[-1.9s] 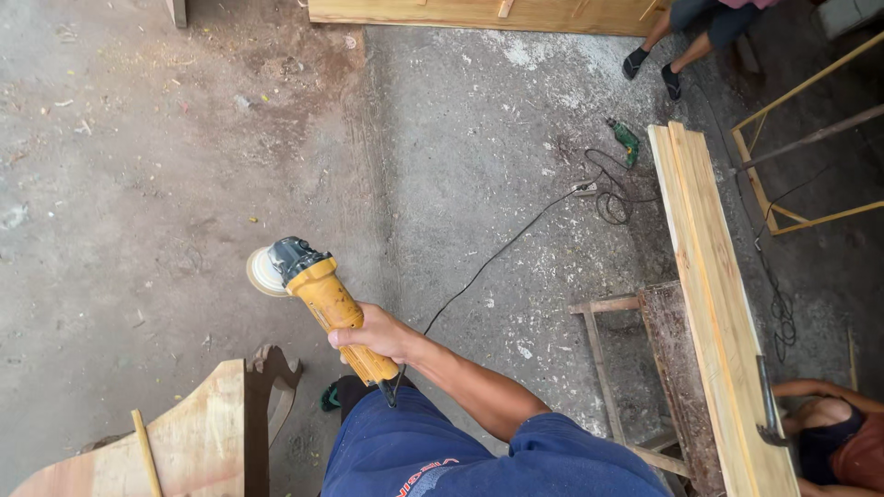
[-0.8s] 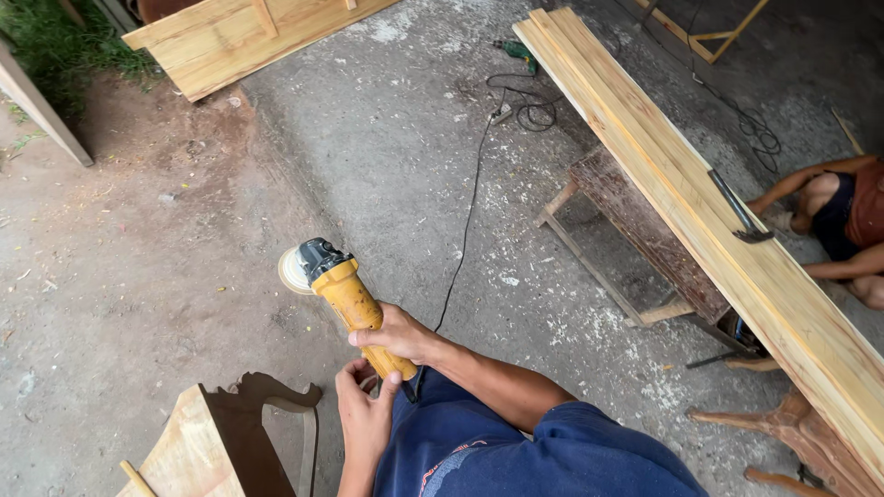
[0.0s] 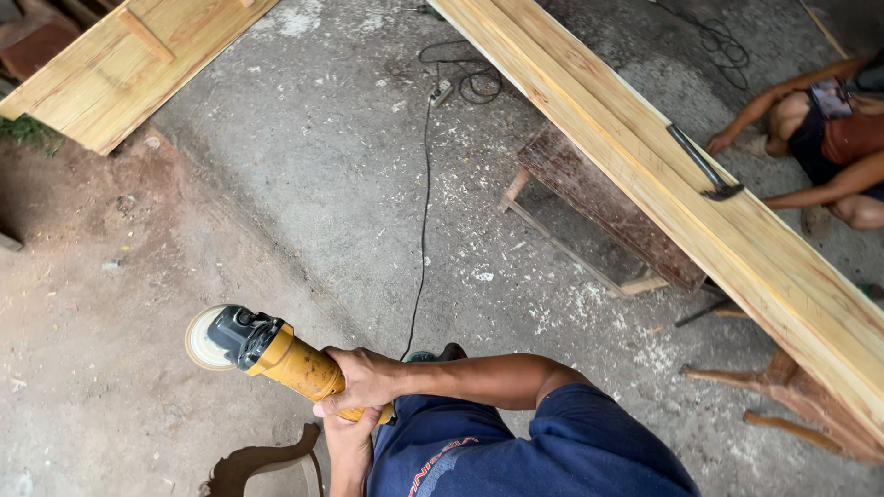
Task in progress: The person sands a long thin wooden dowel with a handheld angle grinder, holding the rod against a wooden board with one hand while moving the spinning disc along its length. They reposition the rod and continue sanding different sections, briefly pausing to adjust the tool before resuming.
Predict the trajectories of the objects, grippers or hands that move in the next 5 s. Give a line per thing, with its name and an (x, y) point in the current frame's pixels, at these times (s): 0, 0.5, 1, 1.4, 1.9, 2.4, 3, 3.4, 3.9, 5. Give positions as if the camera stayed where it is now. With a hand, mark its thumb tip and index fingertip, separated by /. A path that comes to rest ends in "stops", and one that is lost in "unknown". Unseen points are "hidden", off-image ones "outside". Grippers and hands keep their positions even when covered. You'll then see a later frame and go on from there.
yellow angle grinder: (286, 359) (273, 387) (236, 454) (211, 461) (144, 437) (102, 469) outside outside outside outside
left hand: (379, 401)/(361, 380) (362, 420)/(344, 406) (329, 467)/(311, 454) (305, 484)/(276, 464) (236, 450)/(188, 454) (218, 455)/(222, 455) outside outside outside outside
right hand: (321, 412)/(321, 372) (366, 292)/(355, 275) (418, 378)/(421, 356) (287, 393)/(289, 366) (169, 486)/(163, 473) (141, 478)/(145, 480) outside outside outside outside

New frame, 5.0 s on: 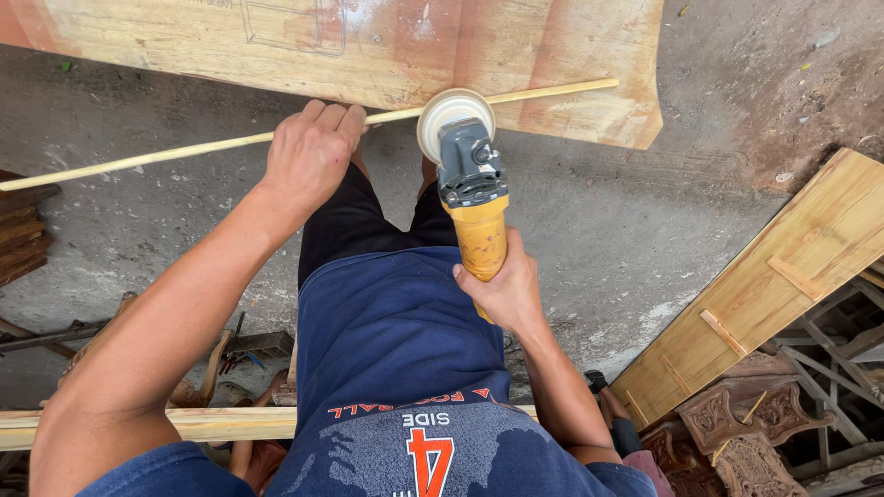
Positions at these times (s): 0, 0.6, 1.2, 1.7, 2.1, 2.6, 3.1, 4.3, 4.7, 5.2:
yellow angle grinder: (477, 211) (474, 213) (468, 216) (497, 205) (577, 190) (604, 188) (630, 196) (503, 203) (598, 193) (621, 191)
long thin wooden dowel: (297, 134) (306, 133) (328, 129) (336, 123) (338, 124) (347, 123) (338, 134) (348, 133) stops
right hand: (458, 267)/(490, 236) (459, 263)/(493, 231) (459, 261)/(493, 229) (482, 254)/(517, 224) (529, 238)/(562, 218) (550, 233)/(580, 212) (568, 242)/(602, 217) (490, 258)/(522, 229) (545, 240)/(576, 218) (563, 238)/(594, 216)

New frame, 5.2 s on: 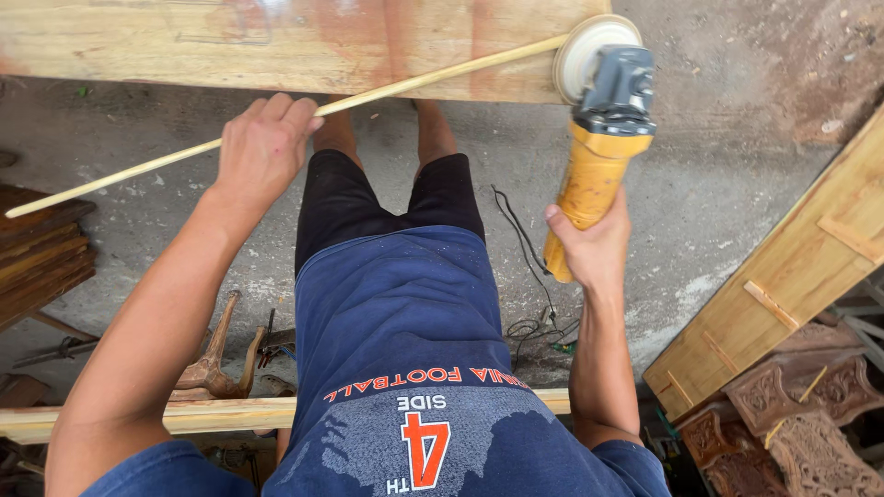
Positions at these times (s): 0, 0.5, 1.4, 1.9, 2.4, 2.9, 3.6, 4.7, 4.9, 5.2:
yellow angle grinder: (602, 153) (561, 171) (499, 177) (531, 167) (570, 145) (478, 182) (546, 154) (458, 186) (536, 157) (464, 174)
long thin wooden dowel: (297, 119) (307, 122) (329, 117) (326, 119) (330, 118) (328, 123) (330, 120) (328, 107) stops
left hand: (317, 120)/(306, 119) (338, 130)/(315, 116) (319, 124)/(312, 126) (323, 126)/(314, 124) (321, 125)/(317, 125) (313, 131)/(315, 135) (310, 130)/(310, 136) (298, 125)/(303, 113) (294, 127)/(306, 110) (303, 130)/(306, 112)
right hand: (544, 210)/(578, 184) (516, 232)/(547, 198) (475, 239)/(510, 205) (489, 229)/(524, 199) (519, 210)/(555, 179) (467, 238)/(499, 203) (505, 216)/(539, 187) (452, 244)/(485, 203) (497, 218)/(531, 190) (457, 234)/(490, 197)

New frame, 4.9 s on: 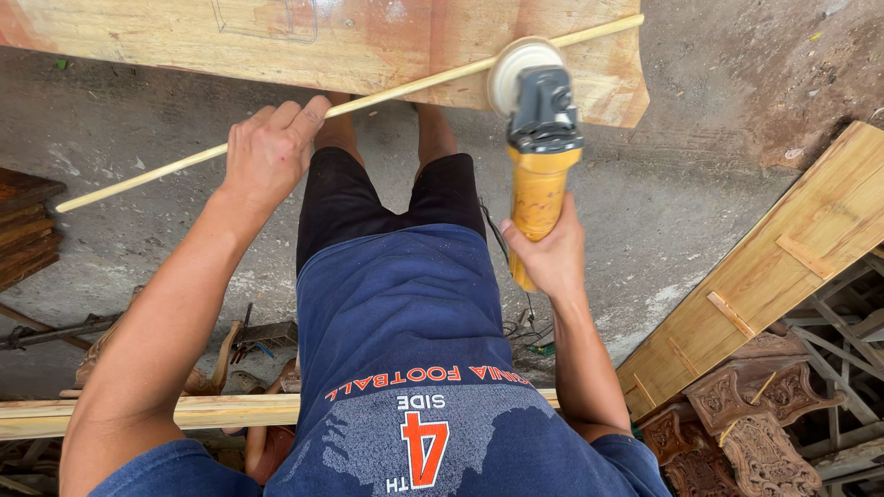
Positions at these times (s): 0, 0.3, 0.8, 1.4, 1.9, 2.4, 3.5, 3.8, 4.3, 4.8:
yellow angle grinder: (541, 167) (472, 179) (497, 170) (589, 165) (477, 185) (475, 186) (526, 173) (519, 173) (503, 177) (492, 179)
long thin wooden dowel: (348, 106) (350, 106) (348, 101) (346, 114) (344, 118) (348, 119) (292, 143) (292, 142) (292, 137) (293, 135)
left hand: (308, 122)/(322, 106) (317, 125)/(321, 108) (315, 123)/(318, 102) (314, 125)/(315, 135) (315, 125)/(311, 149) (316, 128)/(315, 139) (272, 157)/(272, 145) (271, 156)/(269, 142) stops
right hand: (501, 224)/(534, 198) (462, 236)/(494, 203) (473, 228)/(507, 196) (537, 218)/(572, 191) (466, 239)/(498, 203) (470, 239)/(502, 200) (502, 228)/(537, 199) (496, 229)/(529, 199) (489, 231)/(525, 202) (485, 234)/(519, 200)

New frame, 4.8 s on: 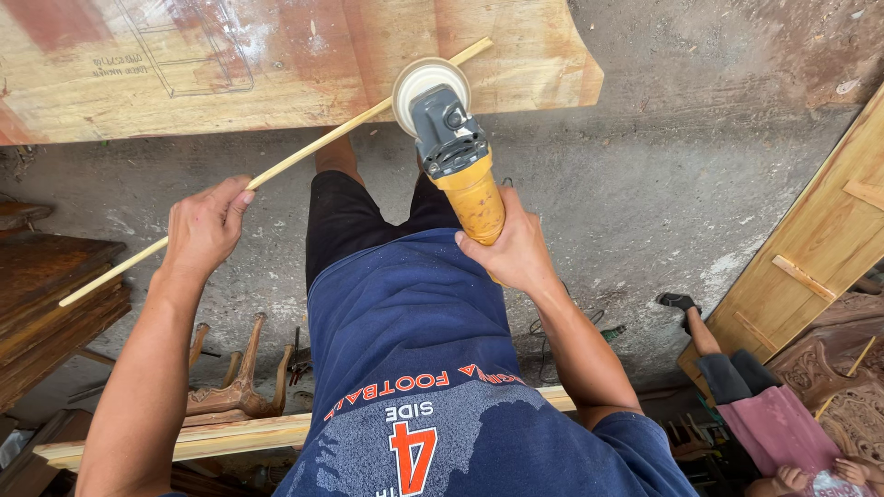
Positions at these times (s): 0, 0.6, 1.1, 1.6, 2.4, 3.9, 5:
yellow angle grinder: (463, 178) (458, 175) (432, 195) (449, 186) (515, 147) (526, 136) (521, 133)
long thin wooden dowel: (275, 170) (281, 167) (281, 167) (280, 167) (293, 159) (302, 167) (293, 167)
left hand: (251, 192)/(250, 180) (250, 192)/(254, 184) (247, 193)/(247, 183) (249, 191)/(246, 182) (247, 190)/(250, 189) (261, 195)/(260, 202) (256, 188)/(252, 214)
right hand: (465, 233)/(495, 194) (462, 230)/(492, 189) (445, 245)/(471, 200) (457, 242)/(487, 200) (490, 215)/(526, 180) (494, 204)/(528, 171) (491, 203)/(524, 174)

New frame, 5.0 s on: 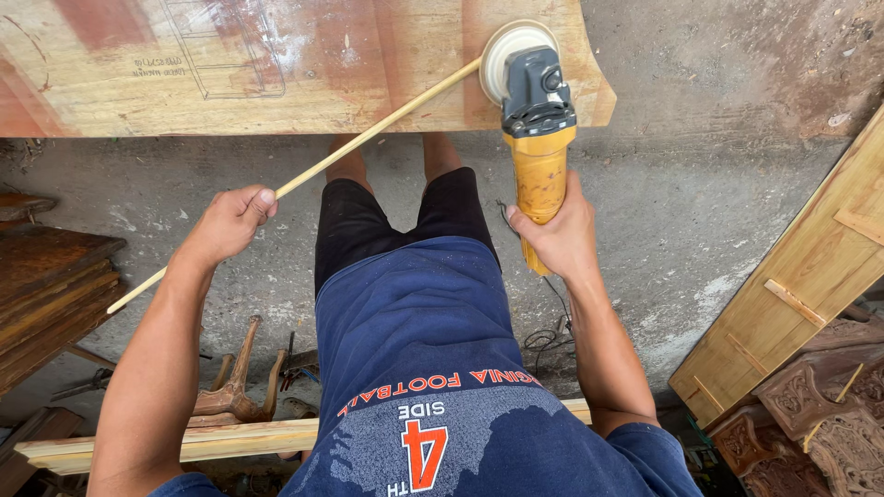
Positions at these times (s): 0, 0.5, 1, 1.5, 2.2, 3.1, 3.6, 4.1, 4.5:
yellow angle grinder: (537, 148) (528, 152) (558, 130) (449, 192) (530, 137) (505, 169) (435, 190) (430, 202) (447, 194)
long thin wooden dowel: (312, 171) (306, 169) (322, 166) (301, 173) (303, 159) (255, 193) (246, 199) (248, 198) (255, 196)
left hand: (276, 189)/(269, 215) (273, 192)/(266, 202) (280, 197)/(278, 190) (274, 187)/(272, 200) (273, 168)/(272, 187) (259, 190)/(258, 173) (245, 204)/(249, 190) (244, 206)/(248, 194) (242, 207)/(244, 196)
right hand: (506, 213)/(538, 187) (501, 217)/(534, 185) (522, 200)/(554, 170) (458, 244)/(483, 199) (507, 204)/(532, 171) (483, 222)/(506, 193) (432, 243)/(461, 209) (432, 251)/(461, 214) (441, 249)/(471, 214)

